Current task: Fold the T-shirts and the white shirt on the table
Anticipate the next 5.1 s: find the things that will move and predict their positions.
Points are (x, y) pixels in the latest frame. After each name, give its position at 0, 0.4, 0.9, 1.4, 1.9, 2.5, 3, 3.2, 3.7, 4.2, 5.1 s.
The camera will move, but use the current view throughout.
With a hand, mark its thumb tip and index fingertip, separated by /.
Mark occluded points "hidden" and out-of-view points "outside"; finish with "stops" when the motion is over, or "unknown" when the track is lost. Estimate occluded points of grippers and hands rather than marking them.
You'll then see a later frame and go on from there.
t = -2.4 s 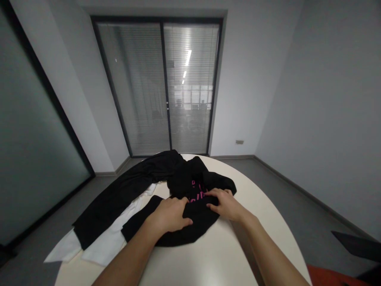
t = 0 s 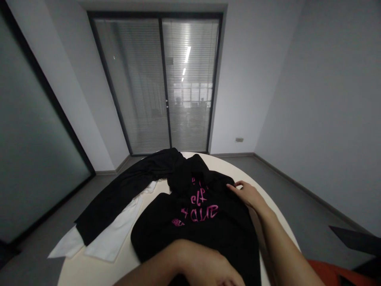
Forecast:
black T-shirt with pink lettering: (196, 219) (198, 222) (197, 226) (193, 225) (188, 220) (187, 220) (189, 217) (188, 212) (189, 214) stops
right hand: (228, 184)/(234, 187) (226, 189)/(228, 187) (223, 184)/(228, 184) (225, 185)/(226, 182) (234, 182)/(238, 176) (205, 185)/(205, 174) (205, 186)/(205, 185) (207, 181)/(207, 181) (185, 191)/(184, 190) (155, 253)/(155, 243) (155, 268)/(144, 261)

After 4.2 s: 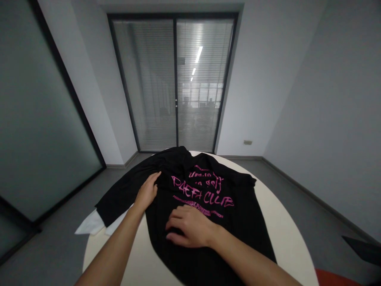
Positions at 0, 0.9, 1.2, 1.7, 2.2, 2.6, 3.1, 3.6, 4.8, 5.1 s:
black T-shirt with pink lettering: (201, 210) (200, 210) (201, 211) (200, 211) (198, 213) (198, 215) (200, 217) (202, 224) stops
left hand: (155, 184)/(160, 171) (152, 185)/(152, 182) (156, 183)/(158, 174) (145, 188)/(147, 183) (156, 188)/(155, 179) (220, 278)/(230, 253) outside unknown
right hand: (170, 238)/(169, 230) (170, 251)/(160, 244) (177, 226)/(174, 220) (169, 254)/(161, 248) outside/(149, 276) (232, 183)/(234, 181) (244, 188)/(244, 185) (244, 184)/(247, 183) (239, 183)/(241, 177) (240, 185)/(240, 177)

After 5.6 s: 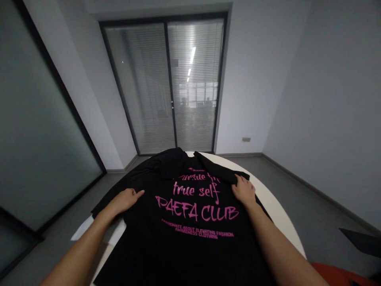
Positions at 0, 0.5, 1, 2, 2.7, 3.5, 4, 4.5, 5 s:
black T-shirt with pink lettering: (195, 222) (194, 224) (195, 223) (196, 219) (194, 224) (192, 228) stops
left hand: (145, 192)/(137, 201) (133, 223)/(137, 214) (159, 191)/(159, 180) (169, 181)/(168, 173) (155, 187)/(156, 183) (148, 192)/(147, 192) (152, 189)/(153, 181) (158, 181)/(154, 170) (152, 182)/(156, 174)
right hand: (235, 184)/(236, 175) (235, 184)/(236, 174) (236, 184)/(236, 173) (237, 179)/(235, 171) (180, 235)/(178, 231) (172, 239)/(175, 237) (155, 283)/(164, 275) outside (222, 182)/(218, 172)

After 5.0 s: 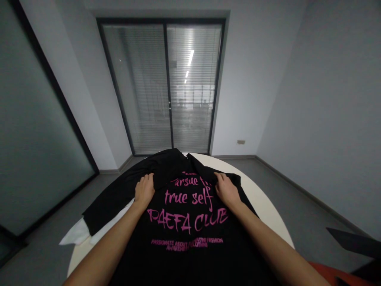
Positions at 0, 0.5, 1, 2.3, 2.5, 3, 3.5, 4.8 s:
black T-shirt with pink lettering: (187, 228) (188, 224) (188, 219) (187, 223) (188, 219) (189, 220) stops
left hand: (149, 183)/(153, 175) (159, 181)/(169, 175) (145, 159)/(138, 155) unknown
right hand: (218, 183)/(215, 174) (216, 177)/(219, 176) (233, 160)/(235, 165) (235, 170)/(237, 170) (232, 168)/(237, 169) (236, 165)/(239, 164) (233, 174)/(244, 175) unknown

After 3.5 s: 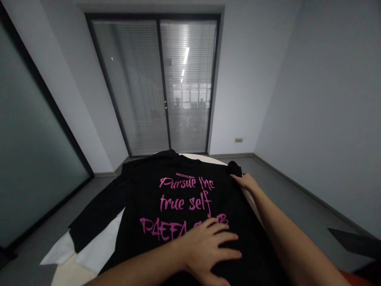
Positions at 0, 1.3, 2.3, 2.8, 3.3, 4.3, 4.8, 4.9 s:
left hand: outside/(240, 253) (229, 274)/(234, 238) (228, 270)/(234, 241) (223, 244)/(222, 219) (224, 252)/(223, 220) unknown

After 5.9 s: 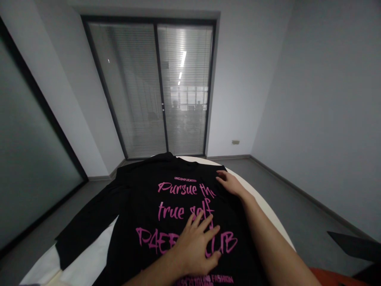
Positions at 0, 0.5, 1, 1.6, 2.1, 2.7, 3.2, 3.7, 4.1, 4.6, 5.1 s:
left hand: (222, 259)/(221, 227) (215, 242)/(216, 224) (156, 217)/(158, 213) (111, 241)/(117, 228) (112, 245)/(113, 231) (169, 285)/(186, 259) outside outside (224, 270)/(226, 233) (218, 260)/(222, 229) (204, 229)/(208, 223)
right hand: (217, 178)/(216, 172) (213, 181)/(213, 178) (224, 179)/(222, 176) (229, 180)/(232, 179) (232, 177)/(235, 176) (229, 183)/(232, 178) (230, 186)/(231, 182) (233, 183)/(236, 179) (234, 186)/(239, 191) (232, 184)/(235, 180) (205, 196)/(205, 184)

